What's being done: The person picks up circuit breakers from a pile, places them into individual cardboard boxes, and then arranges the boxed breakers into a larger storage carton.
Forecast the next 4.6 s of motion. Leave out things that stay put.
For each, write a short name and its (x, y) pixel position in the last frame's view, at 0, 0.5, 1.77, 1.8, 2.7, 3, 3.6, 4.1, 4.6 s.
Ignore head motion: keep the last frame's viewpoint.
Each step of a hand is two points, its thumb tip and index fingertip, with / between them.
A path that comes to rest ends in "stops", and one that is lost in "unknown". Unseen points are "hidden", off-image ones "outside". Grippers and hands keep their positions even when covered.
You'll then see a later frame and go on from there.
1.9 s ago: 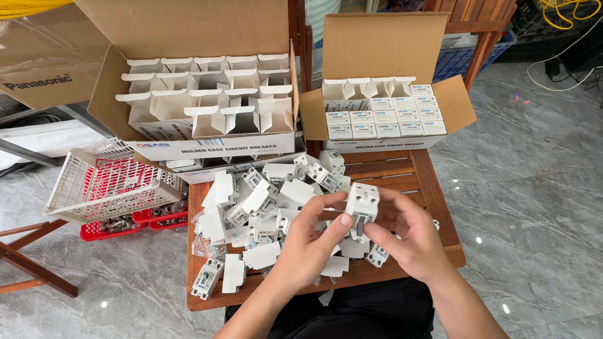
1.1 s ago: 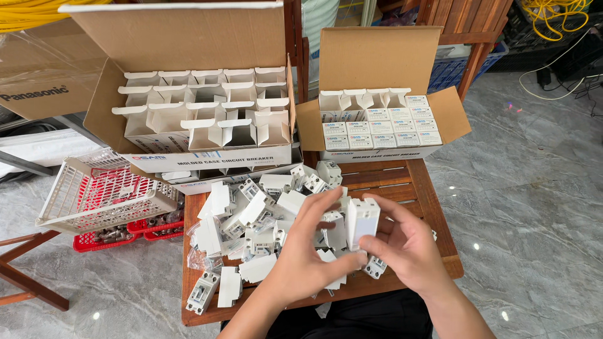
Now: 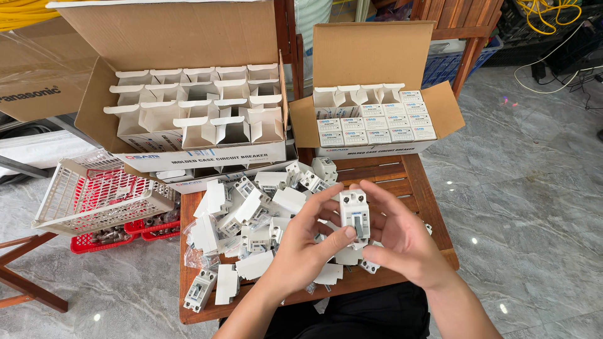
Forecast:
white circuit breaker: (355, 216) (364, 221) (363, 215) (362, 217) (345, 221) (356, 220) (345, 216) (333, 228) (335, 227)
left hand: (352, 230)/(344, 188) (342, 242)/(347, 193) (347, 231)/(346, 200) (346, 230)/(347, 200) (345, 217)/(341, 197) (336, 216)/(341, 203) (331, 219)/(340, 205) (316, 201)/(342, 197) (314, 203)/(340, 199)
right hand: (362, 248)/(363, 183) (356, 242)/(357, 204) (362, 235)/(368, 199) (364, 234)/(369, 199) (345, 238)/(358, 198) (352, 235)/(363, 205) (348, 230)/(358, 203) (331, 250)/(340, 207) (326, 251)/(334, 244)

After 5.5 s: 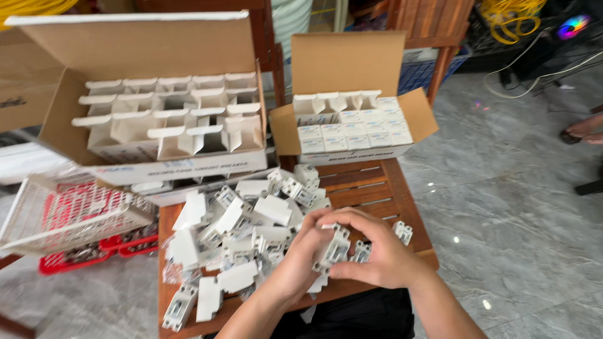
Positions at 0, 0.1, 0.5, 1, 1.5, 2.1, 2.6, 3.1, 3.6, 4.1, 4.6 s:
white circuit breaker: (333, 249) (336, 233) (325, 214) (334, 225) (333, 223) (354, 197) (358, 183) (360, 193) (360, 199) stops
small white cardboard box: (367, 100) (367, 100) (367, 100) (371, 98) (379, 82) (366, 181) (364, 201) (358, 195) (357, 196) (360, 202) (356, 197)
left hand: (326, 230)/(337, 211) (331, 232)/(332, 217) (327, 216)/(319, 198) (338, 228)/(333, 196) (350, 251)/(331, 219) (367, 201)/(355, 209) (359, 203)/(347, 185) (355, 207)/(353, 184) (356, 212)/(349, 195) (342, 213)/(346, 204) (343, 213)/(344, 203)
right hand: (327, 269)/(319, 218) (327, 261)/(330, 221) (339, 224)/(340, 194) (375, 97)/(377, 102) (400, 75)/(394, 82) (383, 174)/(382, 183) (375, 187)/(375, 197) (370, 192)/(371, 201) (371, 196)/(372, 205) (371, 198)/(380, 193) (366, 213)/(362, 194)

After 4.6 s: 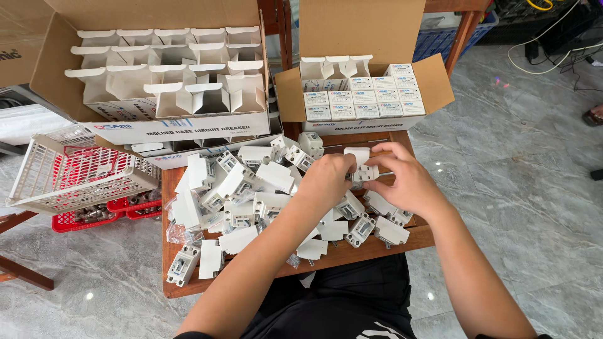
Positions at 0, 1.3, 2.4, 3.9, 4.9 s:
left hand: (345, 185)/(347, 174) (277, 161)/(273, 156) (359, 170)/(362, 152) (342, 170)/(345, 168) (341, 176)/(344, 173)
right hand: (368, 185)/(365, 165) (361, 182)/(361, 169) (370, 167)/(369, 160) (358, 175)/(356, 172) (358, 172)/(351, 165)

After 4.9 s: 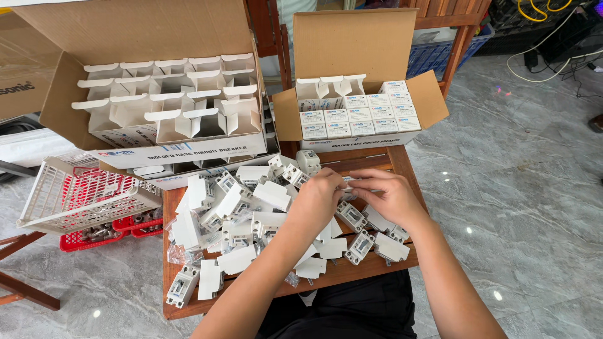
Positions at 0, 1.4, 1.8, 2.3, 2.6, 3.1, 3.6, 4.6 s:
small white cardboard box: (348, 188) (390, 77) (380, 80) (371, 91) stops
white circuit breaker: (317, 196) (317, 196) (317, 196) (317, 196) (317, 196) (340, 196) (334, 202) (343, 210)
left hand: (338, 193)/(341, 189) (339, 237)/(345, 231) (336, 240)/(337, 237) (330, 243)/(332, 239) (322, 235)/(324, 230) (315, 237)/(316, 232) (324, 207)/(330, 191) (343, 237)/(332, 189)
right hand: (354, 189)/(347, 182) (402, 85)/(398, 66) (390, 88)/(384, 71) (380, 103)/(371, 96) (339, 205)/(326, 191) (347, 207)/(343, 191) (342, 223)/(350, 210) (353, 222)/(338, 191)

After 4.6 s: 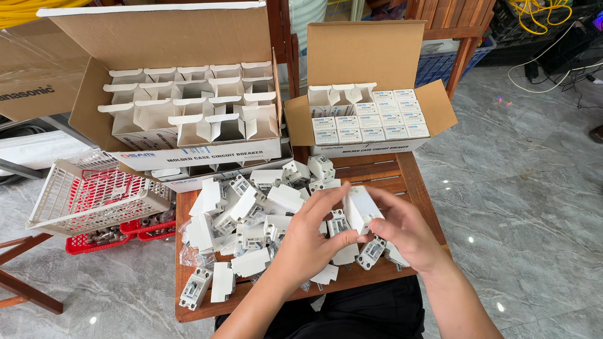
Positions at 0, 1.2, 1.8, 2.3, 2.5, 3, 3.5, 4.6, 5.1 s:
white circuit breaker: (361, 209) (359, 205) (358, 199) (358, 211) (354, 206) (356, 212) (359, 210) (345, 210) (338, 213)
left hand: (362, 235)/(349, 188) (350, 223)/(348, 182) (358, 222)/(345, 175) (365, 228)/(353, 185) (364, 233)/(346, 176) (363, 230)/(353, 186) (351, 224)/(344, 192) (336, 202)/(348, 197) (327, 210)/(333, 179)
right hand: (371, 221)/(354, 192) (356, 231)/(355, 181) (365, 226)/(350, 190) (354, 236)/(352, 205) (376, 213)/(355, 183) (354, 233)/(358, 191) (361, 227)/(371, 193) (350, 220)/(359, 200) (336, 230)/(346, 191)

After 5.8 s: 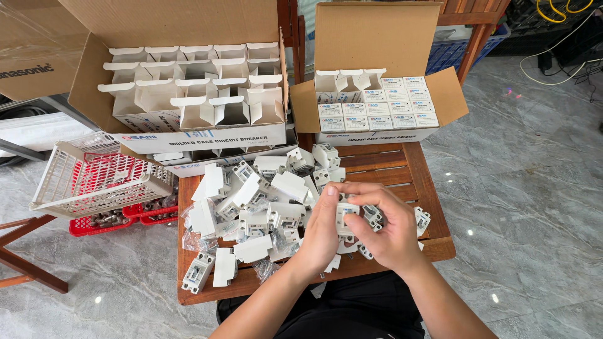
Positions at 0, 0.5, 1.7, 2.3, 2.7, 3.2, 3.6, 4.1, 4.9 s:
white circuit breaker: (347, 218) (349, 211) (348, 204) (345, 213) (338, 218) (400, 188) (394, 186) (390, 181) (387, 178)
small white cardboard box: (371, 80) (371, 80) (371, 80) (376, 79) (380, 71) (383, 131) (387, 165) (374, 165) (365, 151)
left hand: (327, 186)/(354, 191) (326, 180)/(353, 185) (332, 172)/(359, 178) (337, 192)/(347, 203) (330, 205)/(338, 192) (394, 180)/(401, 161) (393, 175)/(384, 164) (390, 163)/(378, 166) (360, 153)/(353, 143)
right hand: (344, 215)/(349, 204) (339, 230)/(347, 216) (340, 222)/(350, 211) (379, 88)/(387, 84) (393, 71)/(392, 80) (406, 115)/(413, 120) (403, 164)/(397, 160) (381, 194)/(387, 169) (384, 189)/(377, 173)

